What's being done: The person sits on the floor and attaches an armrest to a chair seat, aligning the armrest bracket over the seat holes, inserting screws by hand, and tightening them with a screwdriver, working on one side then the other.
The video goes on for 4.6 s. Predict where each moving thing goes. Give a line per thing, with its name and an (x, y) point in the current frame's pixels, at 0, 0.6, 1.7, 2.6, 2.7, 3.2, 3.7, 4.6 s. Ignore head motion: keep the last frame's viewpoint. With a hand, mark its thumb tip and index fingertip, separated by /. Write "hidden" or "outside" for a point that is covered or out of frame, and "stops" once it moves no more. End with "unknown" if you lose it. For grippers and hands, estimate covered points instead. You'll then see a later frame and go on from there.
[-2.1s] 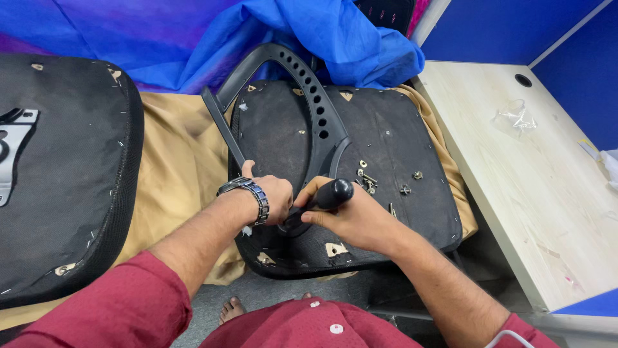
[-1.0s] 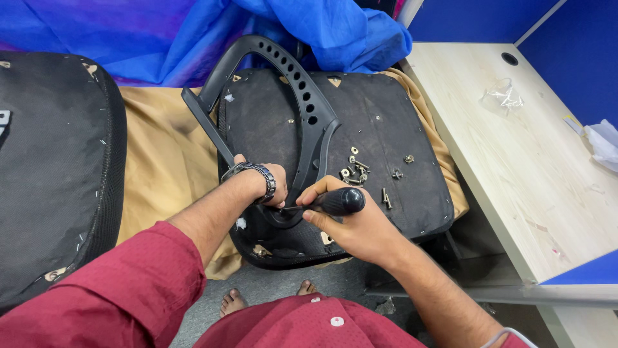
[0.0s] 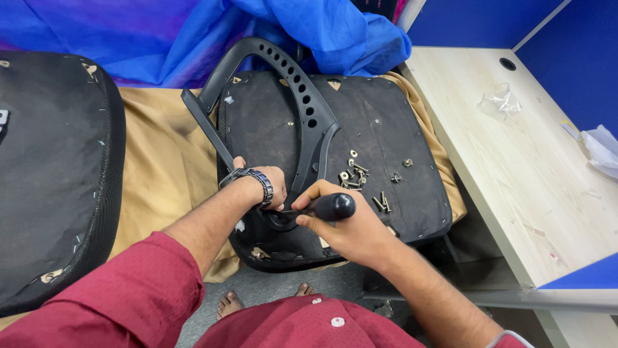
black-handled screwdriver: (321, 209) (310, 211) (296, 204) (291, 208) (294, 202) (289, 209) (290, 209) (286, 202)
left hand: (281, 210)/(280, 211) (283, 217)/(293, 212) (279, 220)/(286, 214) (283, 224)/(285, 217) (280, 222)/(286, 214) (283, 226)/(283, 220) stops
right hand: (297, 221)/(300, 207) (280, 230)/(297, 205) (281, 226)/(279, 200) (274, 232)/(292, 203) (281, 231)/(282, 202) (277, 234)/(287, 208) (274, 231)/(290, 202) (274, 230)/(277, 209)

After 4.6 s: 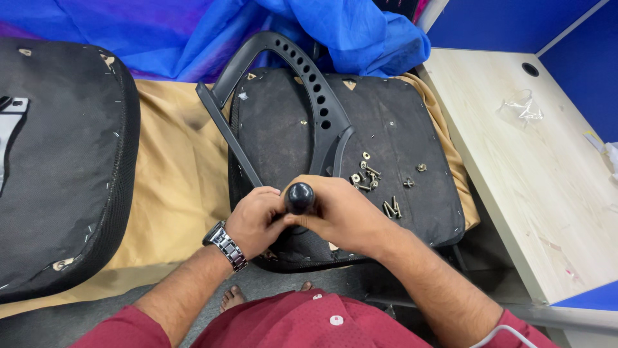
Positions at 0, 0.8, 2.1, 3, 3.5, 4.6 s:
black plastic armrest with holes: (325, 135) (325, 141) (325, 140) (325, 137) (324, 134) (304, 147)
black-handled screwdriver: (298, 200) (298, 197) (309, 197) (299, 188) (295, 190) (376, 175)
left hand: (293, 219)/(290, 214) (289, 220)/(286, 214) (292, 218)/(293, 217) (288, 217)/(290, 209) (285, 215)/(287, 212) (327, 179)/(329, 155)
right hand: (286, 227)/(289, 207) (288, 222)/(297, 204) (284, 221)/(311, 197) (286, 223)/(295, 194) (282, 215)/(296, 194) (360, 178)/(355, 174)

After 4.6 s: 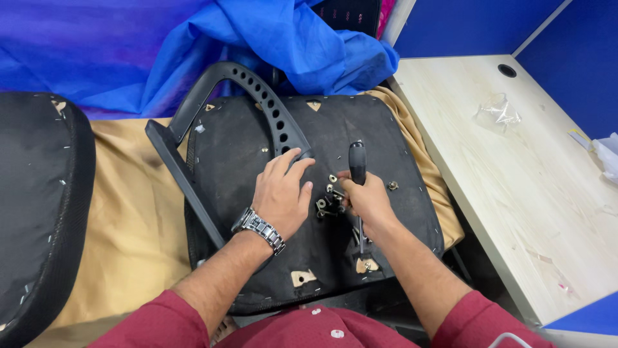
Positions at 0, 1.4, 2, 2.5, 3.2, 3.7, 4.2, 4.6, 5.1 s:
black plastic armrest with holes: (285, 155) (295, 168) (316, 143) stops
black-handled screwdriver: (358, 179) (336, 157) (313, 165) (313, 161) (306, 165) (307, 164) (311, 159) (308, 164) (309, 169)
left hand: (309, 185)/(310, 161) (314, 206)/(298, 171) (284, 196)/(289, 195) (294, 185)/(297, 180) (292, 189)/(290, 184) (298, 187)/(294, 185) (293, 174)/(294, 174) (289, 190)/(291, 185) (297, 191)/(292, 186)
right hand: (343, 182)/(338, 178) (314, 155)/(317, 157) (305, 178)/(310, 169) (305, 178)/(312, 173) (303, 185)/(307, 162) (304, 183)/(305, 161) (299, 177)/(302, 169) (308, 182)/(303, 164) (309, 190)/(311, 155)

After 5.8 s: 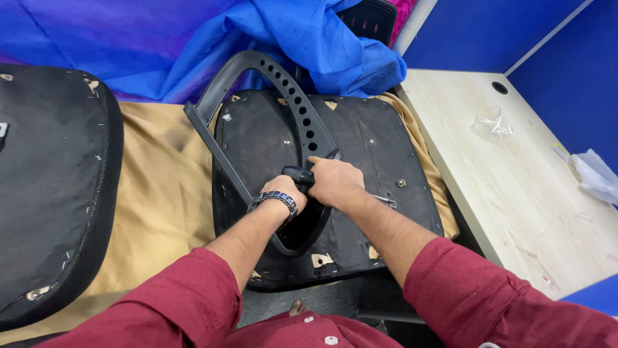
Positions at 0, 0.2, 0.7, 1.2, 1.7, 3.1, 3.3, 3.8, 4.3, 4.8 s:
left hand: (301, 197)/(294, 194) (299, 195)/(293, 193) (291, 198)/(289, 192) (294, 197)/(292, 196) (304, 193)/(296, 194) (307, 197)/(302, 192) (305, 196)/(303, 192) (305, 199)/(307, 193) (301, 196)/(303, 190) (298, 193)/(297, 189)
right hand: (315, 192)/(308, 161) (313, 192)/(307, 160) (308, 194)/(310, 163) (308, 199)/(311, 183) (315, 198)/(312, 181) (308, 184)/(306, 158) (312, 186)/(306, 158) (310, 185)/(306, 159) (312, 188)/(306, 162) (311, 186)/(302, 165)

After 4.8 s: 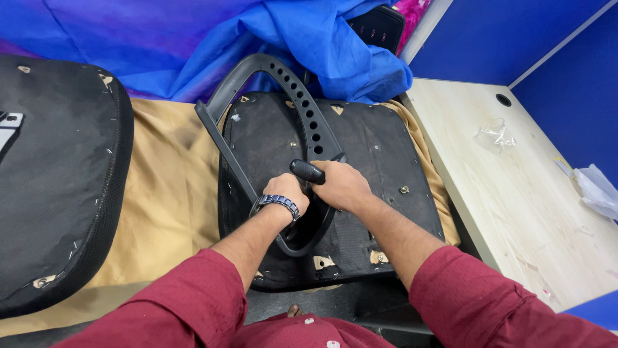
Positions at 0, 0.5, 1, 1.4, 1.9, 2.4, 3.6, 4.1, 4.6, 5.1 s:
black-handled screwdriver: (316, 175) (318, 175) (316, 175) (317, 175) (318, 174) (317, 174) (345, 166) (346, 170) stops
left hand: (302, 194)/(301, 190) (303, 192)/(305, 193) (302, 196)/(300, 192) (306, 196)/(305, 189) (309, 196)/(298, 190) (309, 195)/(300, 203) stops
right hand: (316, 186)/(307, 166) (314, 183)/(307, 171) (313, 183)/(305, 166) (314, 184)/(305, 170) (312, 180)/(312, 178) (313, 179)/(313, 180) (327, 162)/(331, 165) (324, 169)/(334, 169) (321, 172)/(332, 171) (323, 174)/(332, 174)

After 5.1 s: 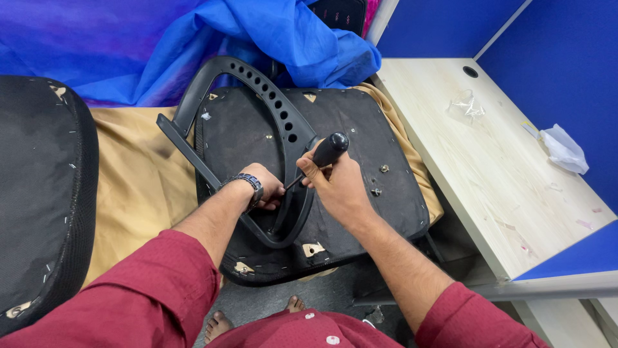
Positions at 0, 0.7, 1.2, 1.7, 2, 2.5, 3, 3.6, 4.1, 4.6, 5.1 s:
black-handled screwdriver: (322, 159) (304, 164) (297, 157) (288, 154) (293, 158) (299, 152) (299, 156) (300, 153) (301, 158) (295, 155) (306, 157)
right hand: (299, 162)/(309, 161) (282, 182)/(290, 173) (282, 178)/(283, 165) (280, 176)/(280, 153) (281, 176)/(288, 159) (285, 170)/(283, 147) (285, 173)/(284, 163) (283, 174)/(285, 157) (290, 178)/(286, 172) (286, 179)/(290, 161) (287, 178)/(289, 169)

